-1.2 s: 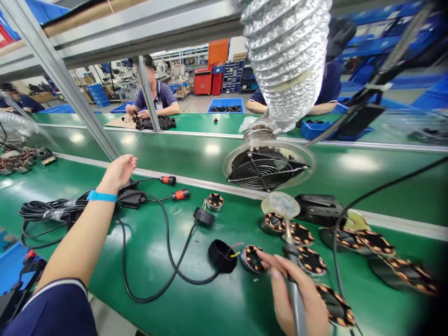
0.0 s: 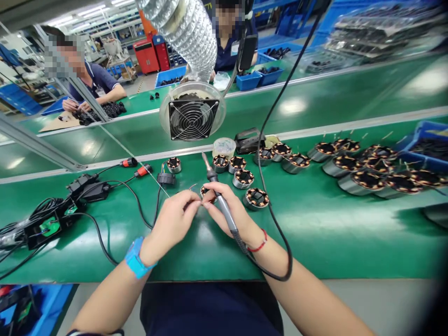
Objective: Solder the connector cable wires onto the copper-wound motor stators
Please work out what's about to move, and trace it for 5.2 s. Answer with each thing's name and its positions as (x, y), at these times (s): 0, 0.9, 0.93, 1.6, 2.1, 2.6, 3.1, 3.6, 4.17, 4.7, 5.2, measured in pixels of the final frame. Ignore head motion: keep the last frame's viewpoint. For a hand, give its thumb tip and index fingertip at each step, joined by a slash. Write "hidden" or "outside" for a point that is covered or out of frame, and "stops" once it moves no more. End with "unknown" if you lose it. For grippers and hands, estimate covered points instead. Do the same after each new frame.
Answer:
soldering iron: (223, 203) (212, 195) (212, 195) (219, 196) (217, 200) (217, 197) (215, 197) (211, 201) (212, 200) (237, 205) (248, 214)
black cable assembly with round cap: (185, 201) (192, 205) (192, 206) (195, 211) (193, 218) (189, 217) (188, 213) (189, 218) (190, 217) stops
thin silver solder wire: (130, 152) (124, 149) (124, 150) (131, 148) (133, 150) (134, 152) (133, 150) (139, 151) (140, 152) (137, 151) (141, 156)
left hand: (200, 205)/(203, 207) (187, 192)/(188, 197) (188, 193)/(189, 197) (194, 197)/(197, 200) (191, 196)/(193, 201) (190, 196)/(191, 201) (186, 195)/(189, 198) (189, 198)/(191, 203) (191, 200)/(193, 205) (189, 195)/(192, 199) (189, 194)/(191, 198)
right hand: (208, 203)/(204, 185) (196, 192)/(197, 176) (197, 192)/(198, 176) (199, 192)/(205, 178) (200, 199)/(201, 180) (208, 193)/(202, 179) (202, 192)/(198, 177) (200, 198)/(195, 182) (202, 197)/(196, 183) (216, 196)/(212, 184) (228, 206)/(225, 201)

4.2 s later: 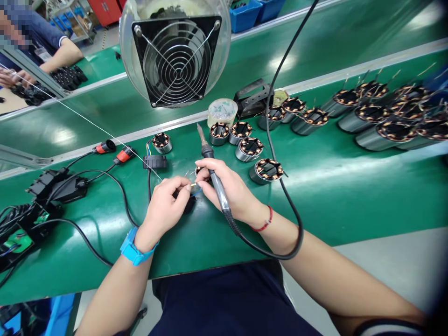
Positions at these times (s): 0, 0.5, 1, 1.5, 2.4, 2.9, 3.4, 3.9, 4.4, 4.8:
soldering iron: (217, 184) (257, 190) (270, 199) (263, 200) (262, 201) (233, 182) (220, 180) (218, 182) (224, 178) (225, 176)
black cable assembly with round cap: (189, 201) (188, 198) (187, 196) (189, 196) (189, 196) (189, 196) (188, 195) (185, 190) (185, 193) (189, 193)
thin silver solder wire: (104, 132) (100, 131) (108, 137) (115, 141) (118, 141) (114, 140) (110, 137) (104, 137) (111, 133) (108, 143)
left hand: (189, 186)/(191, 192) (185, 180)/(189, 184) (185, 178)/(188, 183) (185, 178)/(189, 182) (185, 178)/(189, 181) (186, 177)/(189, 180) (185, 177)/(189, 181) (180, 176)/(185, 177) (197, 185)/(196, 190) (200, 187)/(198, 188)
right hand: (202, 182)/(193, 166) (223, 180)/(217, 164) (240, 190)/(234, 184) (233, 192)/(228, 186) (232, 192)/(226, 186) (210, 175)/(200, 157) (204, 179)/(198, 159) (201, 180)/(195, 161) (204, 182)/(199, 158) (203, 180)/(202, 156)

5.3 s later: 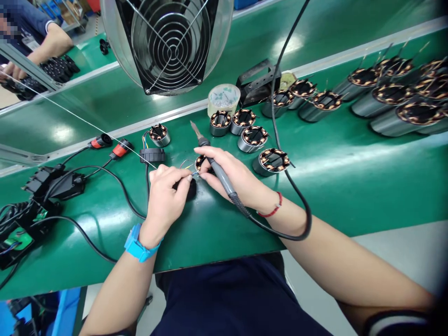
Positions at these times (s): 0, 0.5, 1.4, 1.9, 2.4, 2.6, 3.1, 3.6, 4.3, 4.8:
soldering iron: (219, 173) (263, 191) (275, 219) (273, 217) (241, 171) (218, 174) (257, 164) (280, 152) (203, 180) (214, 175)
copper-wound motor stator: (203, 166) (205, 167) (205, 167) (205, 167) (204, 167) (200, 168) (202, 167) (202, 167) (196, 174) (205, 186)
black cable assembly with round cap: (190, 189) (186, 190) (188, 188) (188, 188) (189, 187) (188, 189) (186, 189) (185, 190) (182, 190) (172, 176)
thin silver solder wire: (98, 130) (103, 134) (126, 143) (128, 144) (118, 139) (111, 137) (85, 125) (79, 127) (42, 148) (42, 148)
left hand: (185, 178)/(190, 180) (186, 177)/(191, 180) (186, 176)/(191, 180) (186, 175)/(190, 178) (186, 175)/(191, 177) (186, 175)/(190, 179) (181, 179)/(184, 183) (181, 179)/(183, 184) (189, 194)/(173, 175) (176, 187)/(170, 158)
right hand: (202, 174)/(190, 153) (230, 178)/(223, 154) (237, 205)/(233, 198) (237, 203)/(234, 194) (210, 169)/(197, 146) (205, 169)/(189, 148) (219, 160)/(211, 144) (241, 155)/(227, 160) (196, 181)/(179, 161) (196, 178)/(191, 157)

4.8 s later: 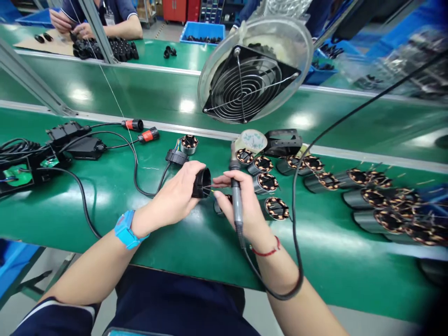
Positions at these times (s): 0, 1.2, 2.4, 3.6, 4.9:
soldering iron: (237, 199) (232, 201) (226, 212) (230, 210) (375, 135)
copper-wound motor stator: (222, 204) (223, 208) (225, 207) (221, 204) (214, 199)
black cable assembly with round cap: (201, 183) (196, 211) (195, 217) (200, 221) (198, 209)
left hand: (197, 193)/(209, 168) (212, 197)/(207, 203) (206, 209)/(197, 212) (220, 206)/(213, 211) (206, 189)/(206, 193)
right hand: (218, 194)/(224, 175) (222, 195)/(219, 182) (225, 212)/(219, 196) (225, 211)/(220, 191) (404, 117)/(387, 124)

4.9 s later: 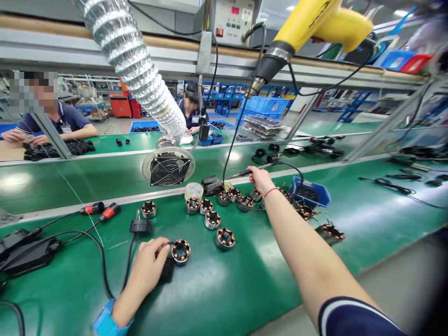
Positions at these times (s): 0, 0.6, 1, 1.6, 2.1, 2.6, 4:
soldering iron: (249, 172) (226, 180) stops
copper-wound motor stator: (181, 252) (156, 229) (157, 226) (157, 226) (160, 223) (165, 220) (167, 168)
copper-wound motor stator: (149, 209) (149, 209) (149, 209) (149, 209) (147, 207) (154, 207) (170, 162)
black cable assembly with round cap: (166, 269) (137, 237) (139, 239) (142, 234) (142, 235) (145, 235) (156, 168)
black cable assembly with round cap: (141, 227) (141, 227) (141, 227) (142, 219) (143, 221) (146, 221) (158, 161)
left hand: (168, 245)/(171, 249) (146, 220)/(147, 214) (114, 226)/(111, 211) outside outside outside (56, 175)/(42, 167)
right hand: (247, 165)/(246, 167) (202, 209)/(204, 195) (173, 252)/(165, 244) (163, 215)/(161, 207) (156, 215)/(145, 211) (160, 214)/(150, 209) (160, 171)/(165, 166)

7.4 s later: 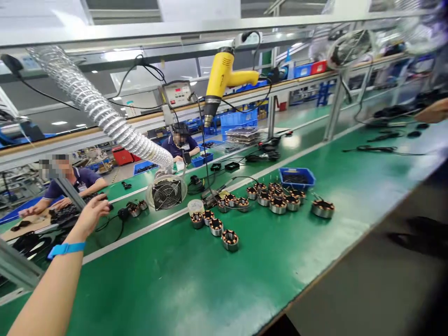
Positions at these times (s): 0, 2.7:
left hand: (108, 198)/(107, 197) (140, 219)/(135, 218)

